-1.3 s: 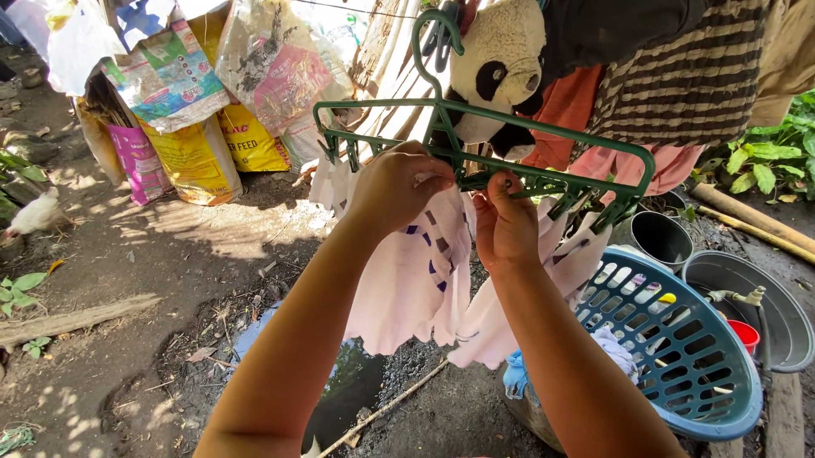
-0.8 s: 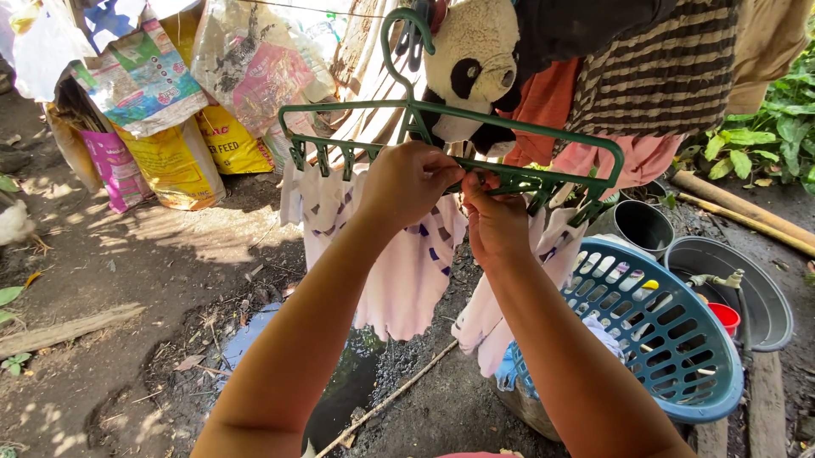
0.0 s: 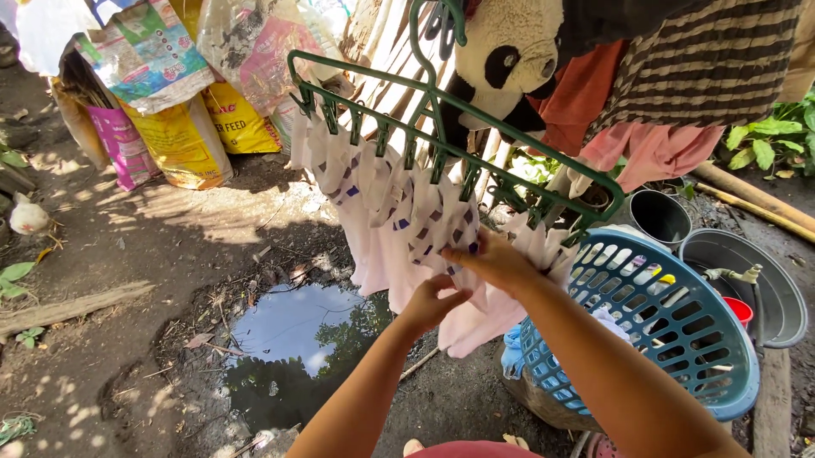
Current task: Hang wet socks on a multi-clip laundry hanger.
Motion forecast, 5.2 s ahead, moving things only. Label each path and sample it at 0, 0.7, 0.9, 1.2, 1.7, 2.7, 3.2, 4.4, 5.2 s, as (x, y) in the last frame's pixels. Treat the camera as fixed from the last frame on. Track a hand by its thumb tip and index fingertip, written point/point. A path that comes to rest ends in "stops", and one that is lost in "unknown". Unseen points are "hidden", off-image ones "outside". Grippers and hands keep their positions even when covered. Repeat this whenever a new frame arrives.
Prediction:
white sock with purple and gray checks: hidden hidden hidden hidden hidden (561, 358) (629, 340) (744, 274) (743, 266)
left hand: (472, 302)/(460, 296) (446, 313)/(441, 312) (478, 349)/(485, 354) (557, 365)/(561, 370) (633, 295)/(627, 292) (603, 306)/(593, 308) (603, 306)/(592, 311) (735, 248)/(737, 269) (749, 303)/(735, 288)
right hand: (445, 257)/(453, 236) (461, 281)/(465, 269) (466, 321)/(469, 290) (544, 343)/(536, 343) (689, 307)/(677, 305) (567, 364)/(573, 362) (631, 334)/(630, 336) (761, 256)/(760, 240) (749, 246)/(759, 217)

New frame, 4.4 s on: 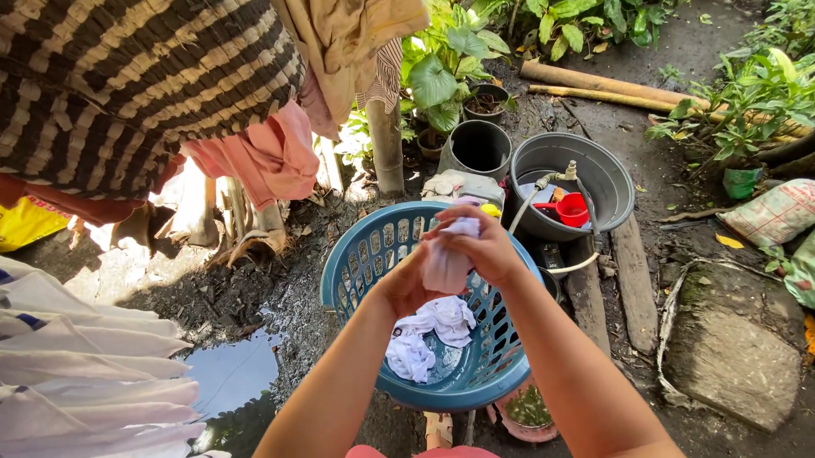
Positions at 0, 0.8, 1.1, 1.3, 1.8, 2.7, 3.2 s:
white sock with purple and gray checks: (448, 257) (459, 238) hidden hidden hidden (397, 242) (367, 278)
left hand: (421, 239)/(456, 243) (478, 275)/(469, 259) (475, 276)/(475, 265) (460, 261)/(460, 248) (453, 265)/(445, 255) (361, 245)/(359, 235) (355, 271)/(351, 255)
right hand: (452, 235)/(448, 214) (449, 221)/(453, 179) (426, 216)/(428, 233) (437, 193)/(432, 223) (461, 209)/(450, 228) (439, 229)/(438, 217) (373, 265)/(371, 232)

